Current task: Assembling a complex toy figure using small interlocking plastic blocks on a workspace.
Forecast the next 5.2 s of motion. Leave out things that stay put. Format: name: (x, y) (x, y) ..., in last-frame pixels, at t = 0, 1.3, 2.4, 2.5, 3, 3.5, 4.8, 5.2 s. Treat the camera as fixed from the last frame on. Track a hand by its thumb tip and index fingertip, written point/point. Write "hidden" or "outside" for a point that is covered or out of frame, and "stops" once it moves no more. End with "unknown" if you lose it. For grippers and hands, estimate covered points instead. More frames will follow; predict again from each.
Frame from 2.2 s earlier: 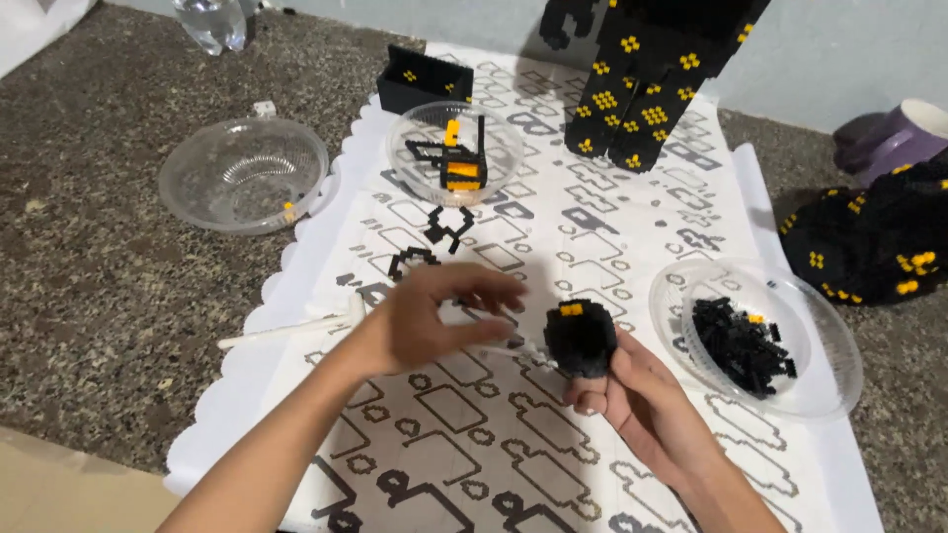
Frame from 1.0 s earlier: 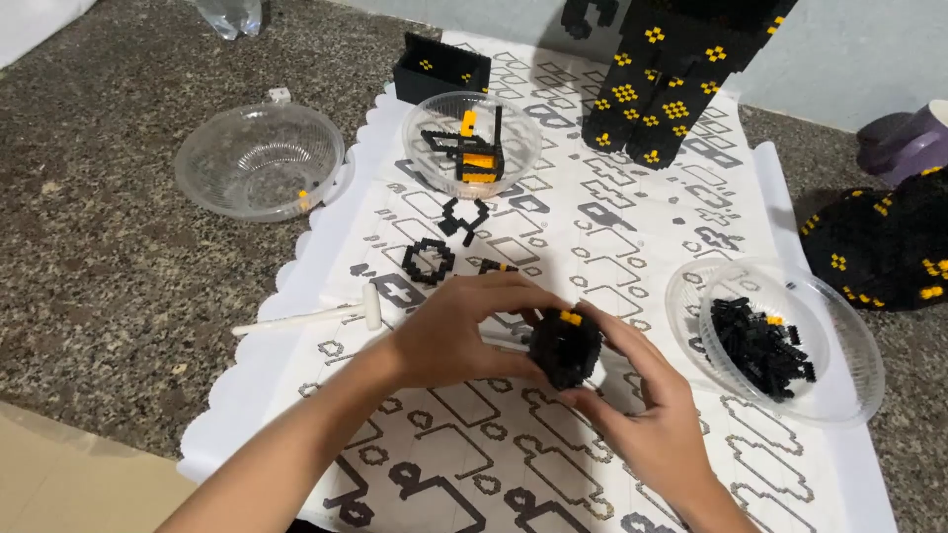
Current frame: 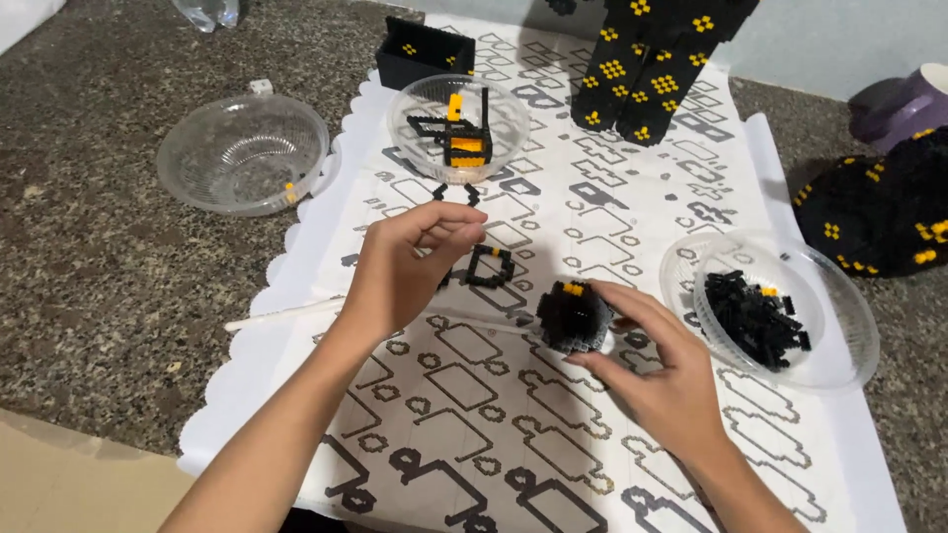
hollow black block assembly with yellow accents: (573, 317) (582, 311) (564, 331) (562, 334) (578, 320) (582, 319) (571, 327) (573, 328)
left hand: (481, 236)/(487, 222) (426, 193)/(437, 200) (456, 221)/(462, 232) (463, 225)/(467, 233) (474, 252)/(480, 253) (445, 271)/(460, 261) (409, 270)/(434, 264) (413, 271)/(433, 268)
right hand: (572, 362)/(593, 286) (582, 356)/(608, 280) (564, 377)/(587, 300) (563, 378)/(585, 303) (574, 366)/(603, 288) (580, 358)/(605, 282) (573, 368)/(596, 290) (574, 367)/(595, 290)

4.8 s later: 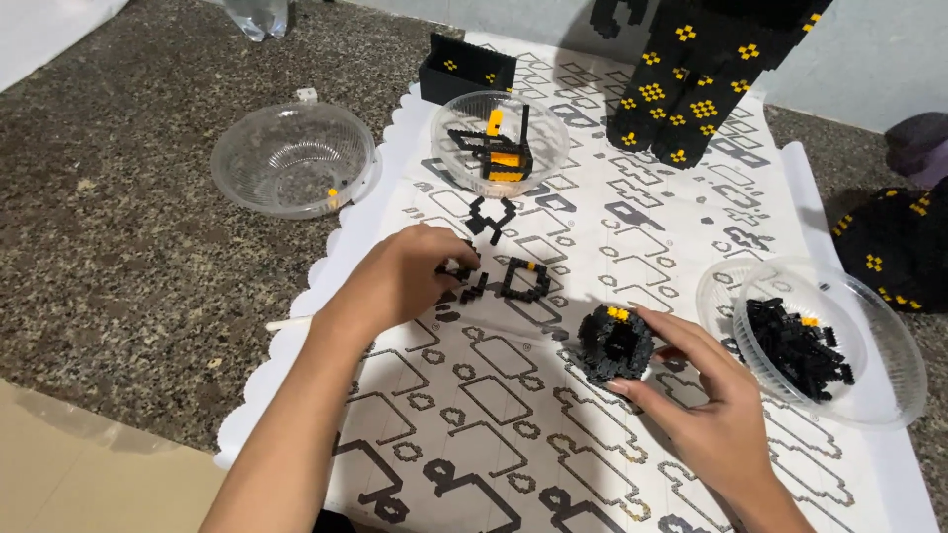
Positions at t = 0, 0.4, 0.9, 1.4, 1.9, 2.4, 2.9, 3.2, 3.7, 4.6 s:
left hand: (449, 279)/(474, 274) (452, 280)/(471, 278) (468, 269)/(476, 264) (471, 276)/(477, 271) (466, 279)/(476, 280) (470, 279)/(474, 285) (555, 319)/(567, 300) (575, 339)/(599, 316) (579, 337)/(610, 307) (565, 313)/(581, 291)
right hand: (615, 386)/(642, 309) (616, 385)/(641, 308) (615, 390)/(641, 311) (610, 400)/(638, 324) (611, 401)/(642, 324) (611, 401)/(642, 329) (606, 399)/(634, 325) (604, 401)/(629, 328) (608, 396)/(636, 320) (613, 389)/(640, 316)

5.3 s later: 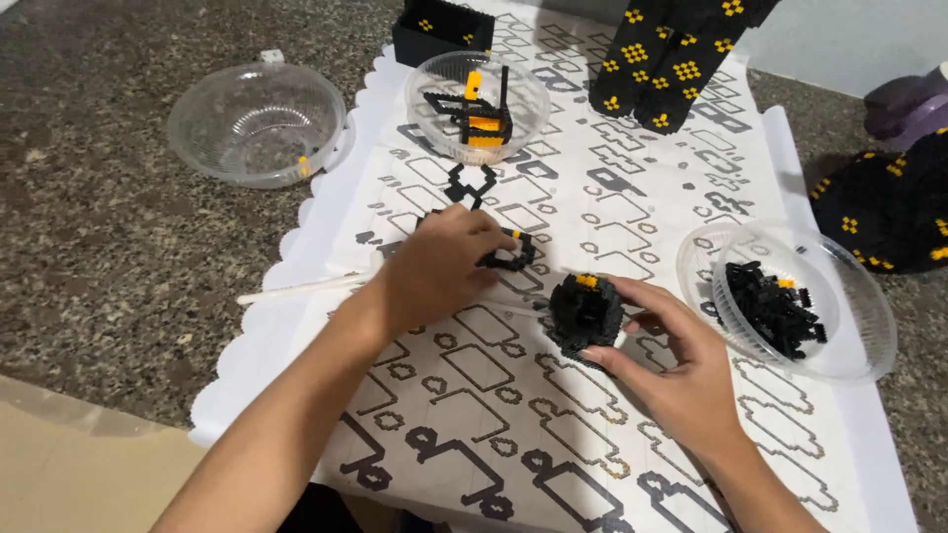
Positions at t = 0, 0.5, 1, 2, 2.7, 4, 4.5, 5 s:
hollow black block assembly with yellow accents: (585, 314) (594, 320) (613, 331) (615, 315) (614, 311) (607, 313) stops
left hand: (492, 272)/(512, 246) (496, 278)/(511, 258) (500, 278)/(511, 258) (491, 272)/(499, 262) (480, 271)/(493, 255) (257, 103)/(343, 170) (467, 225)/(464, 233) (464, 258)/(473, 238)

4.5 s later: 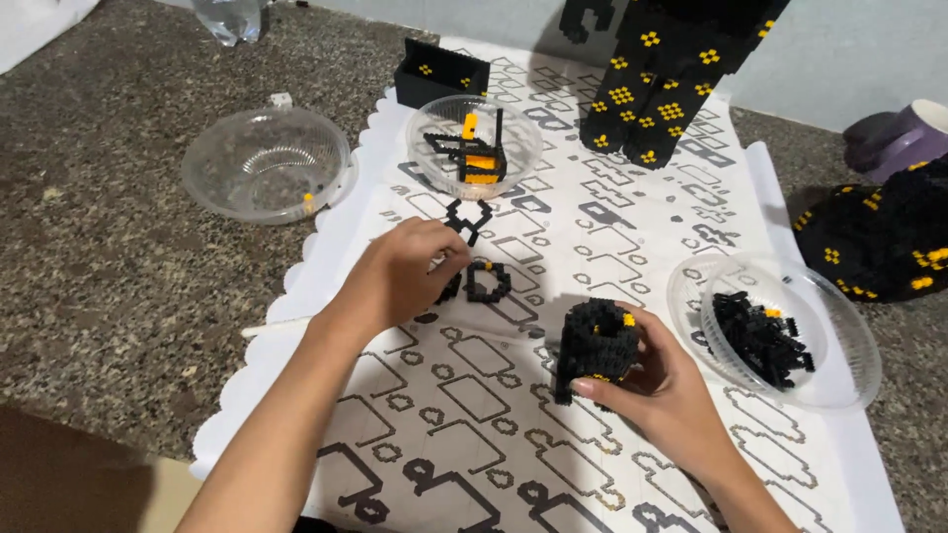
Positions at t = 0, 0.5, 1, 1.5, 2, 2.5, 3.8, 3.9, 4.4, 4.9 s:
hollow black block assembly with yellow accents: (598, 345) (596, 344) (596, 345) (615, 336) (621, 330) (591, 349) (572, 347) (570, 350) (562, 360) (562, 360)
small black block piece: (447, 290) (446, 274) (444, 273) (448, 274) (463, 263) (488, 276) (484, 262) (481, 261) (510, 303) (524, 312)
left hand: (462, 260)/(460, 267) (460, 291)/(469, 271) (461, 289)/(466, 271) (467, 293)/(463, 274) (469, 275)/(474, 268) (480, 271)/(498, 266) (496, 272)/(500, 253) (494, 270)/(498, 250) (510, 304)/(506, 283) (520, 306)/(523, 275)
right hand: (577, 386)/(597, 315) (577, 385)/(594, 318) (577, 384)/(595, 318) (593, 372)/(624, 300) (598, 365)/(632, 297) (567, 390)/(601, 313) (549, 397)/(584, 283) (545, 390)/(569, 286) (528, 325)/(525, 316) (534, 328)/(533, 327)

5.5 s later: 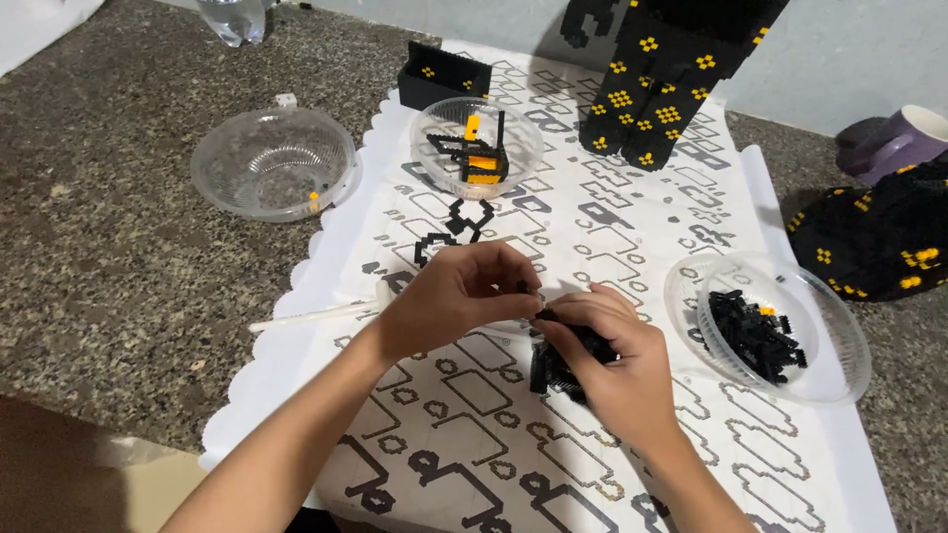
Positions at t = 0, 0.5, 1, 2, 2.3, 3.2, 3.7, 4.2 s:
small black block piece: (542, 312) (543, 315) (550, 311) (548, 309) (570, 303) (603, 275) (570, 281) hidden
left hand: (535, 308)/(537, 293) (540, 309)/(537, 294) (538, 316)/(550, 299) (533, 288)/(548, 277) (529, 281)/(546, 271) (521, 268)/(524, 266) (521, 269)/(538, 274) (561, 298)/(570, 291)
right hand: (542, 328)/(543, 322) (540, 331)/(542, 328) (551, 323)/(541, 323) (560, 320)/(542, 308) (582, 311)/(559, 306) (607, 281)/(594, 283) (573, 287)/(566, 284) (573, 307)/(566, 307)

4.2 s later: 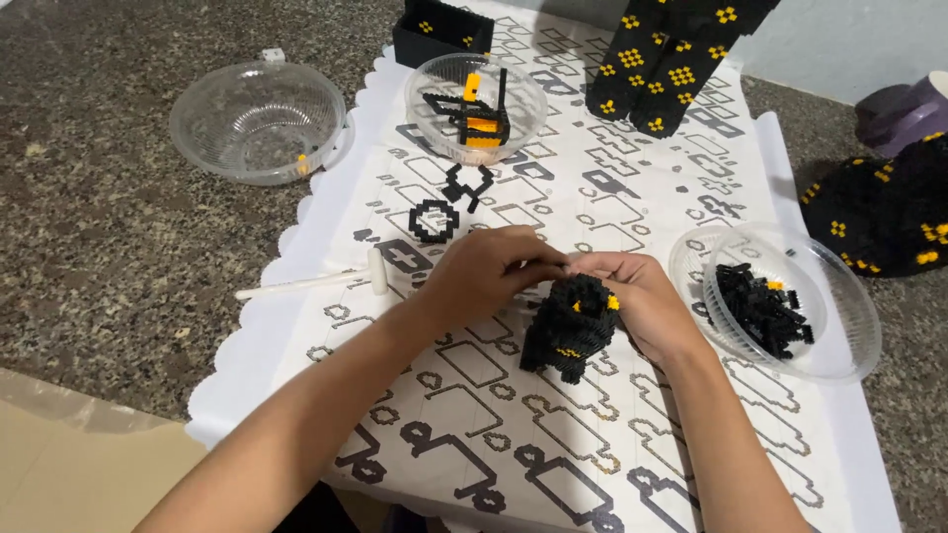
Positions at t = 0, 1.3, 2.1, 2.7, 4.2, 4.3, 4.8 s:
left hand: (559, 264)/(569, 257) (567, 259)/(567, 254) (545, 258)/(541, 253) (553, 243)/(559, 229) (558, 252)/(564, 247) (548, 243)/(559, 232) (581, 276)/(595, 224)
right hand: (572, 274)/(565, 275) (588, 260)/(577, 259) (597, 242)/(590, 238) (602, 232)/(589, 230) (574, 272)/(578, 255) (587, 270)/(596, 238) (596, 255)/(608, 225)

